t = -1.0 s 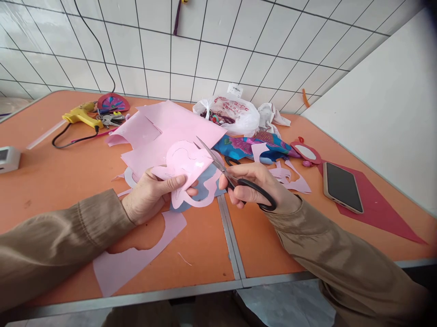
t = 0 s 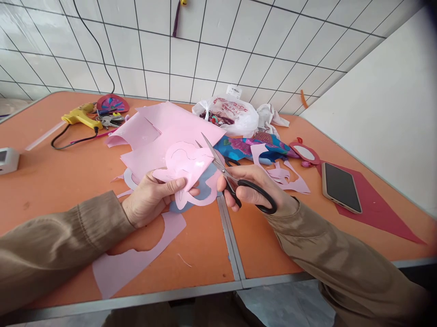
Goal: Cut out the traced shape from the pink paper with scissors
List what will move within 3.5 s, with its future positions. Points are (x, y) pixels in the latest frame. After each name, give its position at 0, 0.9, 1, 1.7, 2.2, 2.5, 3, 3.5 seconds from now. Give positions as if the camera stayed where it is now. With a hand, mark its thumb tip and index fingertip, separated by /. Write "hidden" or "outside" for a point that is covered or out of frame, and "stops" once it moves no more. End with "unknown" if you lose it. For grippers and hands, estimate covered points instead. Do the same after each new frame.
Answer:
right hand: (233, 192)/(222, 192) (228, 199)/(225, 193) (228, 199)/(225, 193) (224, 203)/(227, 194) stops

